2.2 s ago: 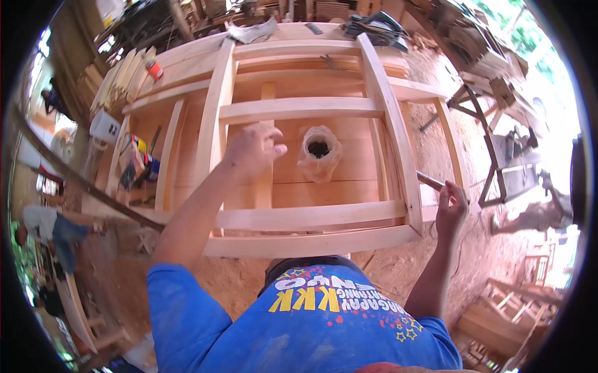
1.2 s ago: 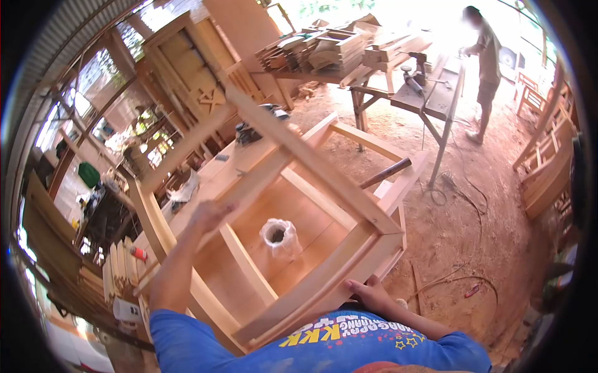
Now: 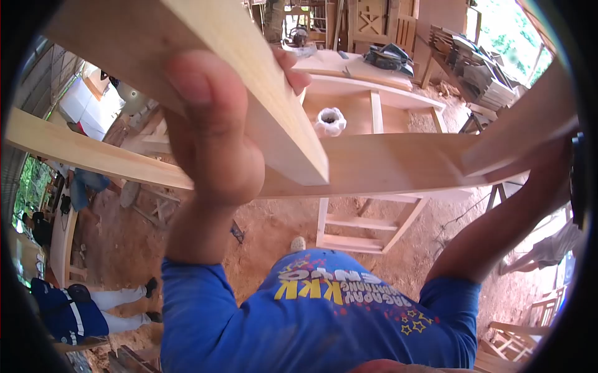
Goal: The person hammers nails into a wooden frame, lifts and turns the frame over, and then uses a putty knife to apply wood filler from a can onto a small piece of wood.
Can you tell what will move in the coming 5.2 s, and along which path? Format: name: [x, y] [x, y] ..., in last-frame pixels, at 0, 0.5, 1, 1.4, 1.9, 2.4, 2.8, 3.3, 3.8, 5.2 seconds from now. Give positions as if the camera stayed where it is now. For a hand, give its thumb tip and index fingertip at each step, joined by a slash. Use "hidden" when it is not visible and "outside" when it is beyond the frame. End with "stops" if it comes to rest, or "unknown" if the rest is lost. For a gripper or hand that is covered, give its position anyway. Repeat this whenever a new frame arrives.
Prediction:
small wooden frame with crossbars: [308, 140] [299, 144] [308, 137] [294, 123] [308, 142] [315, 147] [320, 135] [318, 132] [318, 130] [318, 108]
left hand: [132, 84]/[222, 28] [283, 150]/[320, 135] [304, 154]/[327, 153] [304, 139]/[322, 145] [309, 143]/[313, 154] [245, 186]/[229, 180] [241, 175]/[227, 173] [241, 155]/[230, 147] [241, 150]/[232, 145] [255, 106]/[250, 102]

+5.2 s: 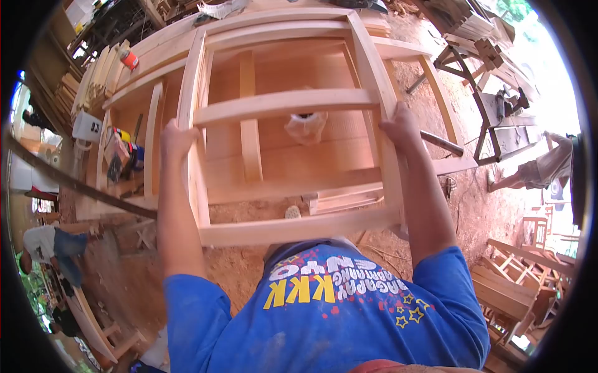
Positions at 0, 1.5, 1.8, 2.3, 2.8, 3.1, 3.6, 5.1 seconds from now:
small wooden frame with crossbars: [288, 105] [279, 99] [280, 112] [299, 106] [319, 92] [323, 118] [321, 124] [284, 105]
left hand: [193, 133]/[183, 126] [193, 198]/[173, 191] [193, 205]/[177, 199] [193, 210]/[172, 200] outside [313, 11]/[310, 14] [309, 10]/[306, 14] [165, 74]/[163, 76]
right hand: [384, 122]/[396, 111] [396, 167]/[409, 150] [396, 177]/[405, 162] [401, 193]/[414, 175] [399, 192]/[419, 174] [399, 192]/[418, 176] [397, 198]/[416, 179] [399, 192]/[416, 173]

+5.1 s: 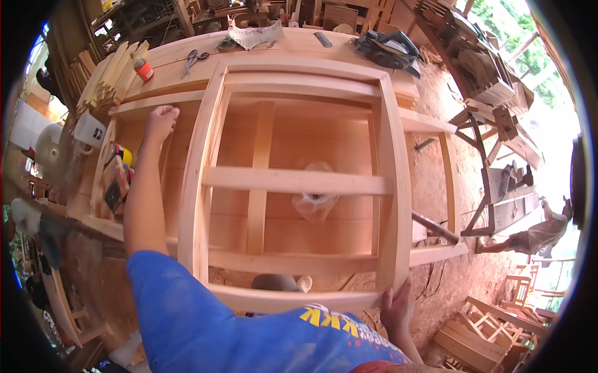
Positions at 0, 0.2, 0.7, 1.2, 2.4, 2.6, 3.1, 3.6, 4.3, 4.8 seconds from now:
small wooden frame with crossbars: [297, 181] [298, 174] [305, 192] [287, 154] [285, 148] [284, 150] [284, 148] [232, 165] [363, 271] [363, 271]
left hand: [177, 111]/[174, 110] [178, 201]/[166, 182] [197, 286]/[177, 271] [196, 252]/[172, 229] [196, 261]/[191, 252] [193, 259]/[189, 252] [193, 262]/[185, 257] [178, 271]/[178, 253] [222, 301]/[252, 309] [301, 362]/[305, 365]
right hand: [388, 290]/[408, 274] [389, 291]/[409, 274] [391, 295]/[407, 281] [386, 263]/[405, 241] [382, 267]/[385, 261] [382, 265]/[384, 259] [383, 266]/[384, 258] [322, 323]/[320, 324] [196, 324]/[196, 310] [334, 331]/[339, 328]

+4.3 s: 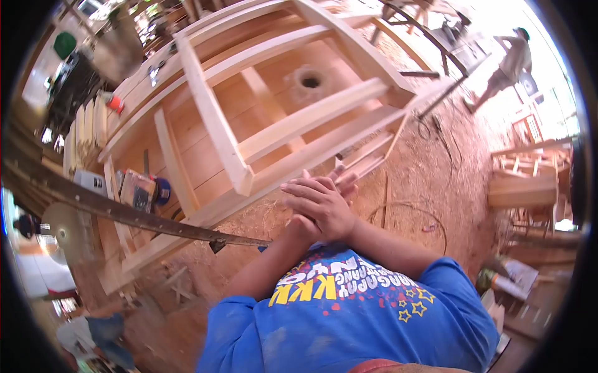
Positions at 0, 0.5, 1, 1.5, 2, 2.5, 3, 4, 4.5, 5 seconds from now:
wooden rail with mitred ends: hidden hidden hidden [496, 320] [496, 320] [496, 320] [496, 320] [498, 320] [498, 314] [503, 304]
left hand: [304, 181]/[333, 172] [412, 192]/[416, 206] [424, 198]/[419, 200] [446, 220]/[441, 220] [440, 247]/[434, 245] [477, 289]/[474, 285] [493, 281]/[490, 278] [510, 273]/[508, 269] [505, 282]/[502, 278] [500, 292]/[495, 285]
right hand: [296, 224]/[287, 199] [409, 216]/[410, 211] [408, 246]/[405, 248] [389, 296]/[385, 297] [375, 316]/[371, 316] [429, 311]/[426, 311] [448, 308]/[446, 308] [497, 322]/[488, 319] [490, 311]/[487, 310] [498, 301]/[497, 297]

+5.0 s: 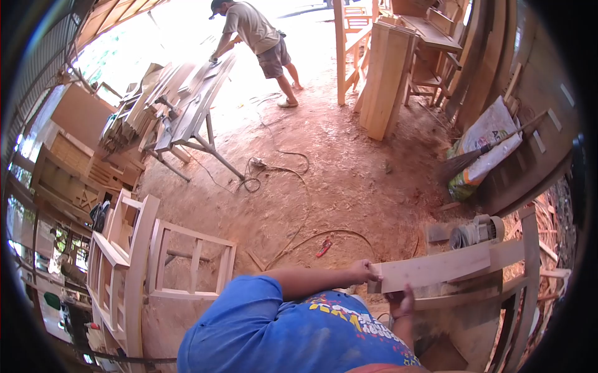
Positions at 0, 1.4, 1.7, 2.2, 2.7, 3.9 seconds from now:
wooden rail with mitred ends: [432, 270] [166, 324] [150, 324] [115, 311] [124, 311] [128, 307]
left hand: [383, 278]/[373, 271] [178, 353]/[186, 348] [169, 368]/[173, 364] [122, 339]/[118, 340] [123, 333]/[115, 335] [130, 334]/[127, 333]
right hand: [407, 283]/[402, 277] [149, 330]/[141, 301] [136, 310]/[140, 304] [112, 281]/[116, 284] [120, 281]/[130, 275] [130, 274]/[126, 263]

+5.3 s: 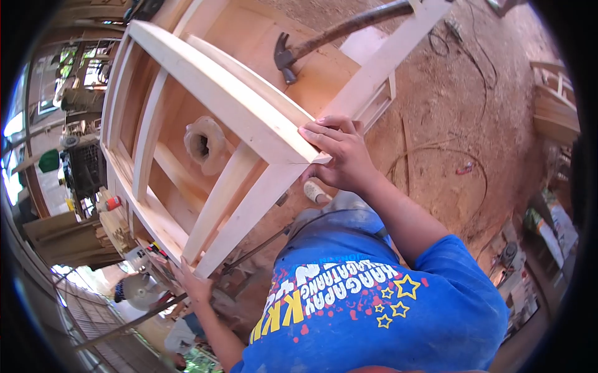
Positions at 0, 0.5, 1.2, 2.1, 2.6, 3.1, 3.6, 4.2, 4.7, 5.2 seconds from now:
wooden rail with mitred ends: [245, 216] [231, 230] [211, 257] [215, 251] [214, 260] [224, 241] [206, 264] [204, 273] [207, 290] [207, 290]
dark putty knife blade: [166, 274] [166, 274] [166, 274] [166, 274] [166, 274] [166, 274] [166, 274] [176, 329] [193, 313] [220, 283]
small stained wooden mixing board: [160, 262] [160, 262] [160, 262] [160, 262] [160, 262] [160, 262] [159, 262] [171, 329] [180, 297] [187, 277]
left hand: [221, 274]/[179, 256] [224, 260]/[184, 234] [214, 262]/[182, 238] [221, 262]/[183, 242] [217, 272]/[192, 265] [179, 300]/[182, 297] [166, 273]/[166, 269] [178, 328]/[176, 322] [199, 309]/[187, 298] [187, 295]/[188, 273]
right hand: [303, 179]/[302, 131] [299, 177]/[298, 137] [231, 248]/[192, 223] [241, 246]/[195, 225] [242, 242]/[197, 226] [238, 257]/[193, 234] [216, 269]/[186, 254] [220, 280]/[190, 265] [219, 312]/[211, 298] [229, 287]/[220, 271]

